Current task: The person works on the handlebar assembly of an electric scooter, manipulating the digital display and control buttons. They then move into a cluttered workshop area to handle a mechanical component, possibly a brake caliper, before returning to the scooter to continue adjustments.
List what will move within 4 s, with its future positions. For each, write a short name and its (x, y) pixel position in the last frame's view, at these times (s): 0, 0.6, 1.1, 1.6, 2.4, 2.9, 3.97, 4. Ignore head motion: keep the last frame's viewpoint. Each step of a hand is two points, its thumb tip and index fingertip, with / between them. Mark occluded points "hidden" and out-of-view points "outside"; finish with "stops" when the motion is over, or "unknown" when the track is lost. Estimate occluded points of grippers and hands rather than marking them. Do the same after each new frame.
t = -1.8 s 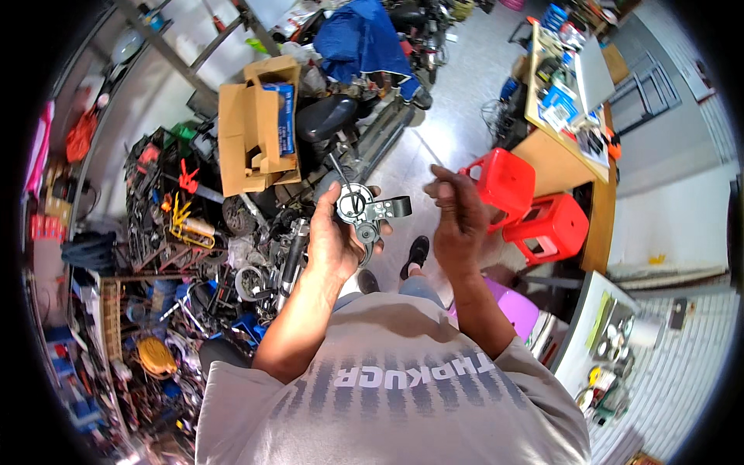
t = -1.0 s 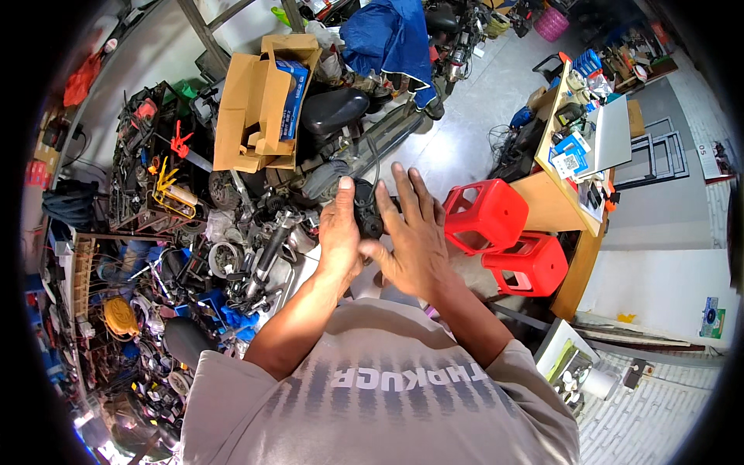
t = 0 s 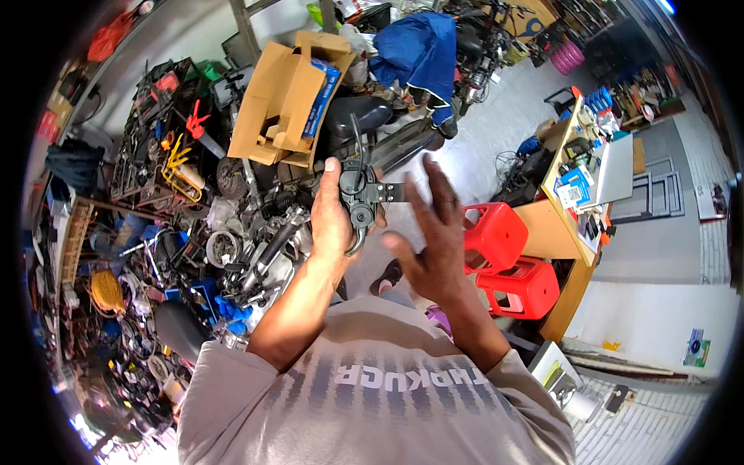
black mechanical component with clamp and cable: (360, 195) (345, 207) (361, 205) (352, 207) (469, 158) (512, 119) hidden hidden
left hand: (329, 161)/(375, 176) (303, 184)/(350, 181) (334, 185)/(370, 192) (310, 180)/(354, 181) (456, 132)/(469, 144) (504, 97)/(511, 116) (435, 106)/(439, 109) (437, 107)/(442, 110)
right hand: (381, 237)/(409, 175) (368, 218)/(390, 177) (378, 195)/(382, 190) (393, 180)/(372, 191) (486, 145)/(479, 156) (534, 134)/(529, 131) (511, 117)/(510, 117) (512, 121)/(511, 121)

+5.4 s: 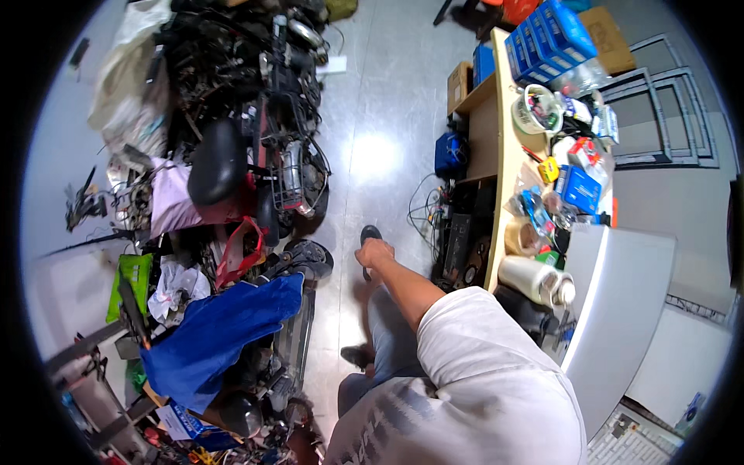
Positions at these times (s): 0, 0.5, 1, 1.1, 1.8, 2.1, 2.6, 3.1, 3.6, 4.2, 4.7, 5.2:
thin metal tool: hidden hidden (313, 417) (314, 415) outside outside outside outside outside outside outside outside
left hand: (302, 429)/(307, 429) (277, 435)/(282, 427) (313, 461)/(301, 459) outside (435, 459)/(435, 455) outside outside outside outside outside outside outside
right hand: (359, 252)/(367, 251) (296, 444)/(291, 434) (315, 425)/(314, 419) (319, 419)/(318, 415) outside outside outside outside outside outside outside outside

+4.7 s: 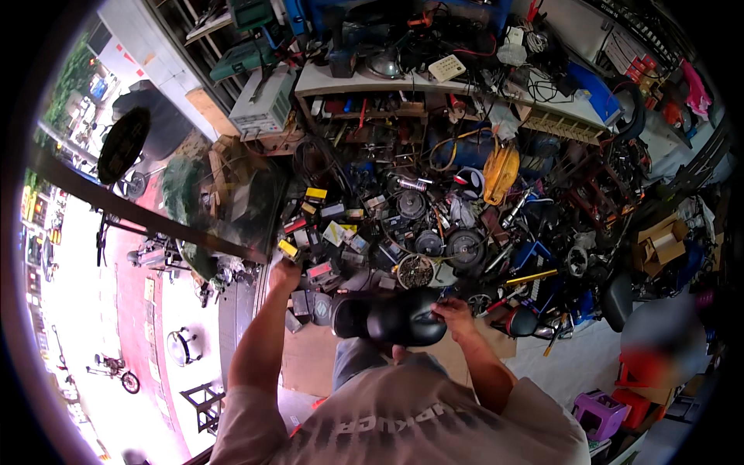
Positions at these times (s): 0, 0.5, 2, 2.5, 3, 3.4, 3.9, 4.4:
thin metal tool: (441, 299) (413, 278) hidden hidden hidden hidden hidden hidden
left hand: (296, 265)/(289, 266) (317, 81)/(311, 78) (298, 322)/(297, 322) (287, 458)/(293, 458) (250, 454)/(255, 452) (237, 434)/(240, 433) (120, 318)/(118, 318) (102, 264)/(103, 263)
right hand: (434, 305)/(435, 305) (415, 274)/(415, 273) (465, 429)/(461, 431) (441, 275)/(440, 273) (242, 347)/(246, 342) (208, 306)/(213, 305) (156, 251)/(160, 246) (148, 235)/(151, 227)

